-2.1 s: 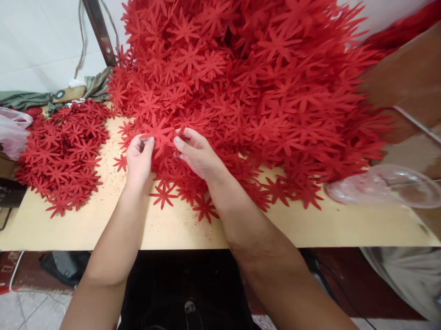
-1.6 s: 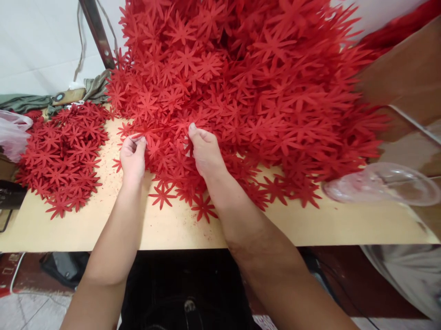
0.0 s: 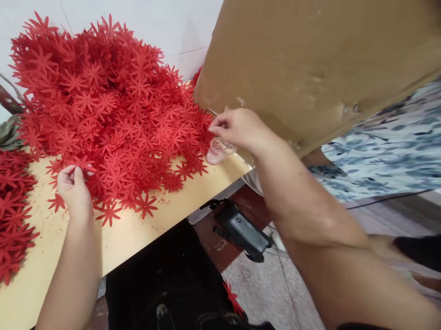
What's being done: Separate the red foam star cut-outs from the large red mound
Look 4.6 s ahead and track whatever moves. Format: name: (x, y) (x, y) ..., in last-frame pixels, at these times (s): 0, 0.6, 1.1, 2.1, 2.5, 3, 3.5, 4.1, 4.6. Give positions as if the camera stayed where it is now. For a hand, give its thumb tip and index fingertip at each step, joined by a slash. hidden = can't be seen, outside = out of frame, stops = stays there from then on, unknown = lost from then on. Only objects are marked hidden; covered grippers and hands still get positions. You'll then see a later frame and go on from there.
red foam star cut-out: (81, 166) (83, 170) (100, 170) (107, 170) (105, 172) (93, 167) (94, 164) (90, 160) (101, 180)
left hand: (78, 169)/(74, 168) (81, 169)/(77, 170) (102, 174)/(97, 172) (108, 173)/(110, 166) (102, 170)/(105, 169) (87, 170)/(86, 170) (68, 174)/(90, 168) (49, 173)/(95, 158) (95, 170)/(104, 173)
right hand: (209, 132)/(206, 134) (216, 154)/(219, 157) (164, 150)/(163, 152) (103, 174)/(113, 174) (105, 176)/(115, 175) (112, 165)/(121, 163) (113, 158)/(126, 167) (117, 158)/(125, 166) (114, 161)/(124, 168)

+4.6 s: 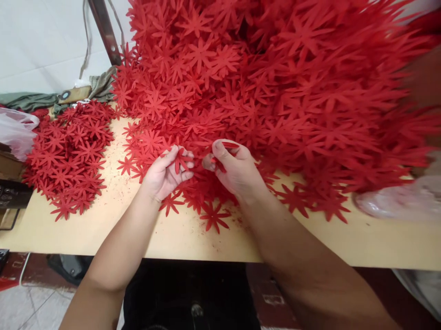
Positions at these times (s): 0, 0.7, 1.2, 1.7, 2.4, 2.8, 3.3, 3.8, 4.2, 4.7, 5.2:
red foam star cut-out: (179, 159) (185, 152) (195, 148) (193, 155) (182, 148) (187, 150) (172, 147) (171, 147) hidden hidden hidden
small stack of red foam stars: hidden hidden hidden hidden hidden hidden (190, 171) (213, 144) (210, 133) (203, 143) (196, 144)
left hand: (178, 145)/(185, 151) (182, 145)/(173, 151) (198, 154)/(185, 155) (202, 157)/(196, 152) (186, 149)/(180, 151) (191, 148)/(187, 151) (181, 143)/(177, 148) (184, 146)/(178, 148) (198, 152)/(188, 147) (197, 155)/(191, 147) (184, 145)/(174, 150)
right hand: (213, 143)/(213, 155) (198, 154)/(201, 162) (208, 147)/(199, 147) (200, 150)/(206, 160) (195, 156)/(202, 129) (195, 153)/(196, 151) (183, 177)/(185, 169) (204, 145)/(204, 147) (216, 135)/(218, 145) (206, 141)/(214, 147) (218, 138)/(219, 148)

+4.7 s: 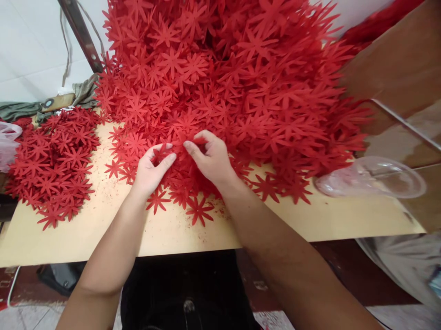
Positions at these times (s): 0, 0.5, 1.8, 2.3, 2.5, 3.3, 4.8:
small stack of red foam stars: (181, 143) (175, 144) (175, 151) (172, 150) (171, 147) (177, 148) (176, 155)
left hand: (176, 154)/(171, 148) (164, 147)/(156, 151) (179, 155)/(178, 150) (169, 152)/(168, 156) (167, 150)/(162, 162) (181, 156)/(174, 150) (175, 152)/(166, 163)
right hand: (182, 141)/(191, 147) (191, 138)/(196, 147) (175, 148)/(188, 163) (172, 155)/(172, 152) (171, 155)/(173, 152) (179, 149)/(179, 148) (181, 147)/(177, 142)

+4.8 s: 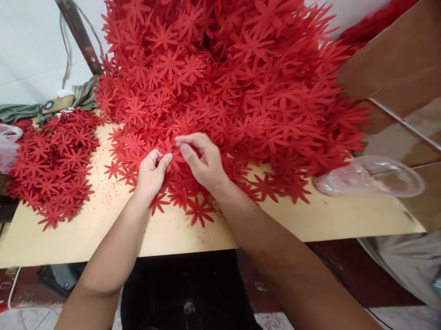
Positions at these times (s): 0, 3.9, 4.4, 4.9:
small stack of red foam stars: hidden (90, 111) (154, 140) (161, 155)
right hand: (179, 148)/(175, 143) (92, 114)/(90, 103) (151, 148)/(161, 137) (153, 170)/(156, 157)

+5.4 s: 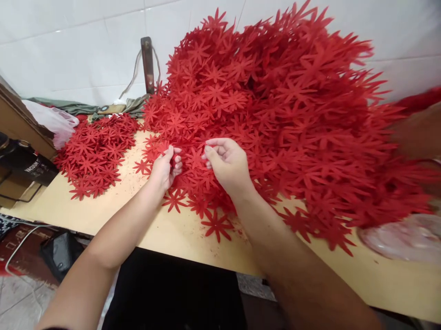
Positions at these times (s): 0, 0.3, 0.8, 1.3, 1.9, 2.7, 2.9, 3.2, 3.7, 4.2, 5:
small stack of red foam stars: (193, 151) (186, 157) (195, 163) (188, 166) (207, 152) (197, 153) (194, 163) (205, 152) (212, 146) (222, 141) hidden
left hand: (173, 144)/(180, 151) (176, 146)/(187, 164) (197, 158)/(200, 160) (180, 146)/(200, 153) (198, 152)/(198, 153) (193, 151)/(192, 154) (178, 144)/(178, 150) (186, 156)/(182, 152) (214, 160)/(208, 156) (196, 151)/(189, 153) (196, 156)/(190, 154)
right hand: (201, 147)/(206, 146) (190, 151)/(191, 150) (194, 161)/(190, 150) (186, 170)/(186, 152) (206, 154)/(209, 151) (195, 159)/(194, 166) (193, 160)/(196, 168) (210, 146)/(218, 165) (215, 141)/(207, 148) (224, 137)/(212, 138) (209, 152)/(212, 144)

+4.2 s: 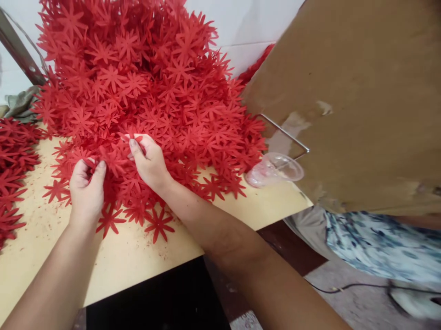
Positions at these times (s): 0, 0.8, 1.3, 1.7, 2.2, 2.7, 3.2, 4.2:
small stack of red foam stars: hidden (113, 158) (114, 164) (116, 163) (118, 151) (136, 142) (128, 142) (138, 138)
left hand: (106, 162)/(101, 165) (108, 167)/(102, 167) (111, 167)/(110, 167) (123, 171)/(119, 166) (124, 169)/(119, 168) (118, 168)/(113, 175) (118, 169)/(112, 172) (94, 165)/(88, 169)
right hand: (128, 138)/(121, 140) (119, 159)/(122, 148) (109, 167)/(120, 168) (114, 155)/(131, 169) (117, 152)/(122, 158) (131, 136)/(136, 150) (125, 142)/(140, 163) (130, 140)/(140, 151)

